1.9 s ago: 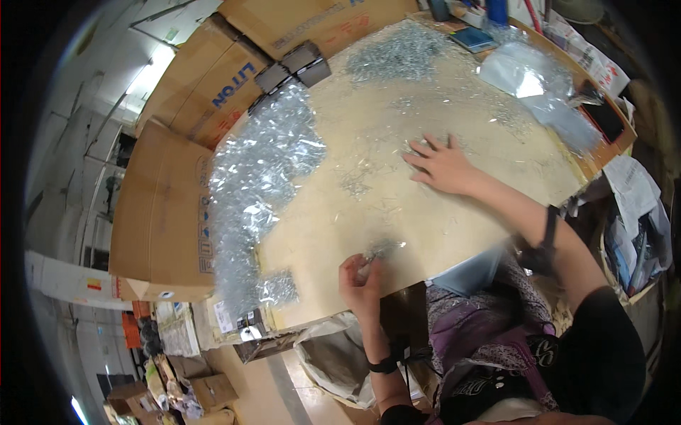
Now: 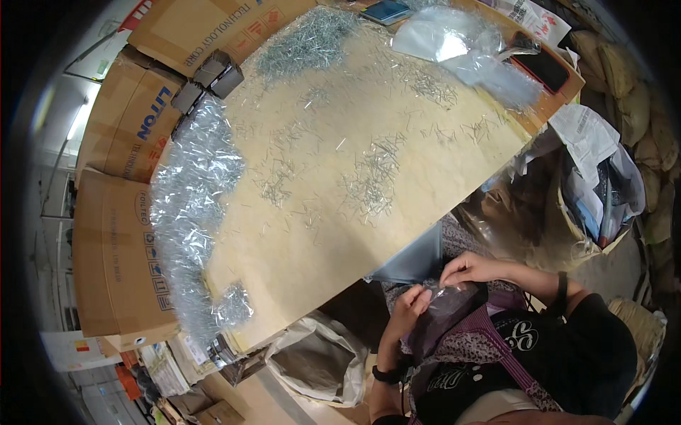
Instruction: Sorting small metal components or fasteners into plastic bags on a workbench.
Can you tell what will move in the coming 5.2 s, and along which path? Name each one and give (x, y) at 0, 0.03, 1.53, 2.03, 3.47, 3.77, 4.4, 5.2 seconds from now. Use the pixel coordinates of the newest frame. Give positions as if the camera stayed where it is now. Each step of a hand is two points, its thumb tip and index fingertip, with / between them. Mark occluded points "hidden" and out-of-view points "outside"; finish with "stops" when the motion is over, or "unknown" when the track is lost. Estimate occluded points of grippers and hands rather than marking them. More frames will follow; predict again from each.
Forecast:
small clear plastic bag of pins: (439, 296) (439, 298) (431, 287) (439, 282) (442, 285) (439, 285) (389, 271) (336, 240)
scattered loose metal pins: (372, 181) (372, 181) (361, 197) (384, 151) (384, 151) (384, 151) (384, 151) (305, 134)
left hand: (431, 295)/(428, 300) (430, 295)/(427, 299) (433, 293)/(430, 290) (436, 293)/(431, 291) (434, 294)/(432, 292) (432, 294)/(430, 290) (399, 278)/(386, 259) (345, 242)/(320, 227)
right hand: (446, 284)/(443, 286) (446, 284)/(443, 287) (351, 236)/(333, 205) (455, 265)/(434, 272) (454, 258)/(428, 259) (452, 277)/(444, 265) (416, 270)/(396, 255) (296, 161)/(288, 140)

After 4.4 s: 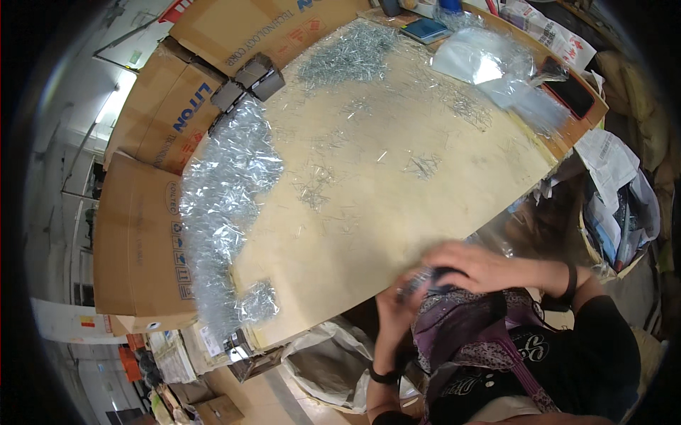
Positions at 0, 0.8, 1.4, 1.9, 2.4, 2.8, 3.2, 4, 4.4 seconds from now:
small clear plastic bag of pins: (417, 282) (362, 249) (364, 253) (395, 260) (452, 301) (455, 300) (459, 298) (463, 301) (466, 300)
scattered loose metal pins: (421, 166) (345, 144) (404, 180) (414, 182) stops
left hand: (425, 289)/(415, 270) (377, 251)/(355, 235) (377, 252)/(347, 233) (409, 267)/(376, 241) (446, 300)/(440, 291) (448, 305)/(442, 304) (450, 303)/(447, 302) (452, 305)/(453, 302) (456, 308)/(456, 304)
right hand: (443, 281)/(427, 265) (334, 170)/(327, 149) (425, 214)/(409, 198) (411, 242)/(405, 234) (460, 291)/(458, 285) (464, 293)/(470, 285) (464, 289)/(469, 282) (440, 267)/(431, 236) (474, 285)/(469, 275)

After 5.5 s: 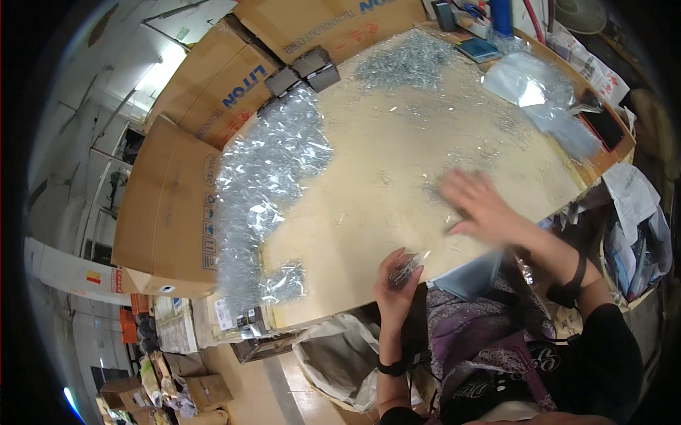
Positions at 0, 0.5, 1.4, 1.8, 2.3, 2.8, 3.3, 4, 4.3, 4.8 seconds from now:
small clear plastic bag of pins: (405, 271) (308, 279) (292, 278) stops
small clear plastic bag of pins: hidden hidden hidden hidden hidden (574, 138) (505, 245) (452, 297) (459, 298) (476, 300)
scattered loose metal pins: (451, 189) (367, 200) (476, 149) (469, 168) (457, 181) (437, 188) (445, 186) (445, 186) (431, 182) (438, 186)
left hand: (424, 268)/(406, 249) (327, 268)/(310, 264) (301, 274)/(278, 270) (293, 274)/(273, 269) (417, 241)/(411, 222) (442, 224)/(428, 204) (471, 257)/(459, 227) (463, 287)/(458, 283) (467, 289)/(463, 284) (464, 297)/(461, 293)
right hand: (452, 234)/(441, 193) (353, 246)/(332, 219) (469, 165)/(459, 144) (468, 188)/(457, 168) (572, 155)/(571, 145) (567, 151)/(567, 148) (513, 247)/(510, 246) (501, 198)/(500, 170) (429, 217)/(418, 189) (484, 295)/(474, 286)

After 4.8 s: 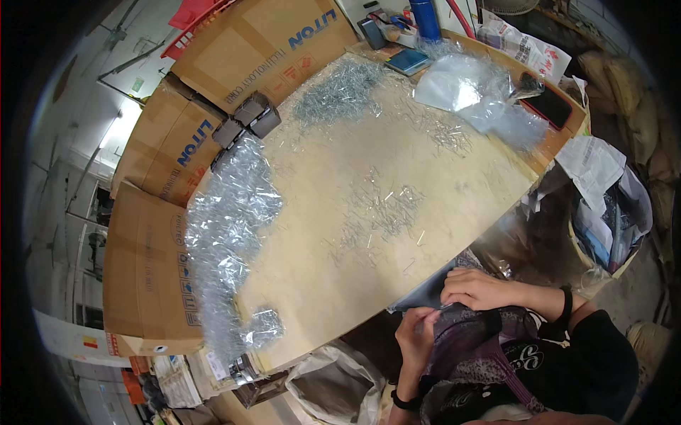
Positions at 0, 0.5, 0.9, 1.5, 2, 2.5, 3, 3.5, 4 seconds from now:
small clear plastic bag of pins: (444, 312) (454, 319) (454, 315) (453, 330) (454, 315) stops
scattered loose metal pins: (380, 212) (380, 212) (380, 212) (380, 212) (380, 212) (382, 216) (373, 227) (370, 232) (358, 230)
left hand: (432, 312)/(428, 309) (448, 329)/(443, 331) (444, 324)/(444, 322) (442, 329)/(445, 327) (444, 322)/(440, 321) (452, 322)/(450, 314) stops
right hand: (449, 307)/(438, 301) (465, 317)/(471, 309) (455, 305)/(460, 292) (461, 326)/(451, 318) (461, 311)/(467, 302) (404, 258)/(392, 235) (416, 256)/(399, 240) (411, 273)/(399, 254) (403, 301)/(392, 281)

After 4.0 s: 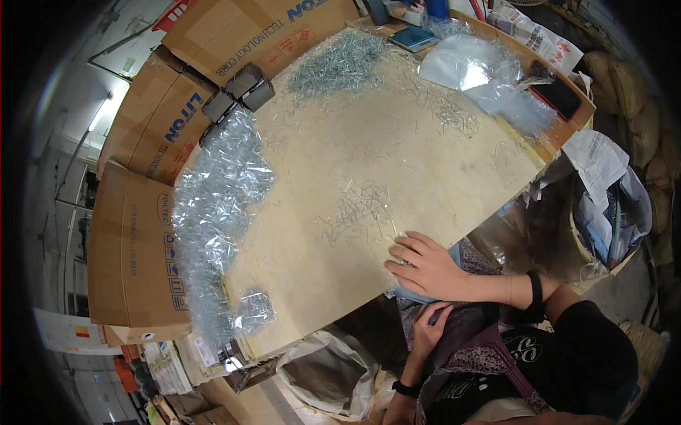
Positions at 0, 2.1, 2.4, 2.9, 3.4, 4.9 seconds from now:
small clear plastic bag of pins: (450, 307) (460, 301) (461, 309) (433, 293) (356, 256) (262, 304)
left hand: (448, 310)/(445, 304) (453, 311)/(452, 308) (455, 313)/(454, 310) (446, 306)/(431, 274) (364, 261)/(339, 244) (437, 296)/(437, 290)
right hand: (400, 286)/(390, 264) (469, 294)/(461, 288) (469, 314)/(458, 307) (450, 293)/(436, 277) (390, 139)/(394, 109) (452, 289)/(449, 286)

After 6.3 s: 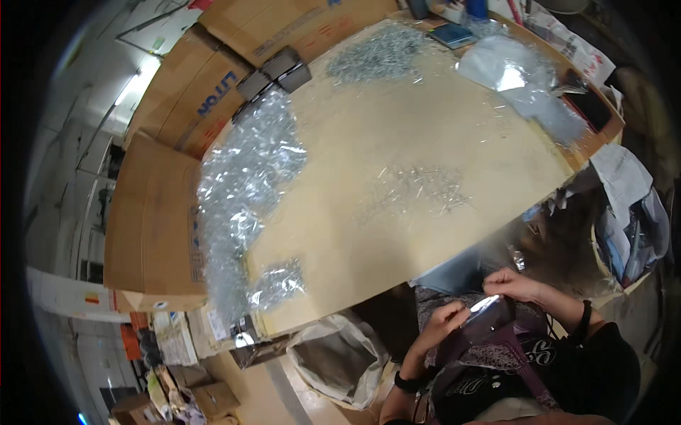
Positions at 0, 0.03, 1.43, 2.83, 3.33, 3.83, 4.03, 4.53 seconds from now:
small clear plastic bag of pins: (483, 309) (484, 310) (467, 304) (475, 298) (403, 306) (272, 287) (277, 276) hidden
scattered loose metal pins: (420, 189) (420, 189) (427, 222) (384, 181) stops
heap of metal pins: (378, 55) (378, 55) (378, 55) (378, 55) (378, 55) (381, 49) (383, 57) (412, 86)
left hand: (469, 310)/(466, 316) (469, 313)/(464, 318) (464, 306)/(464, 300) (465, 308)/(464, 304) (402, 302)/(401, 300) (291, 294)/(290, 287) (291, 271)/(284, 263) (365, 126)/(353, 87)
right hand: (487, 286)/(497, 297) (485, 292)/(496, 300) (430, 257)/(422, 229) (484, 294)/(480, 280) (488, 229)/(478, 217) (399, 87)/(390, 67) (399, 102)/(384, 83) (592, 112)/(608, 86)

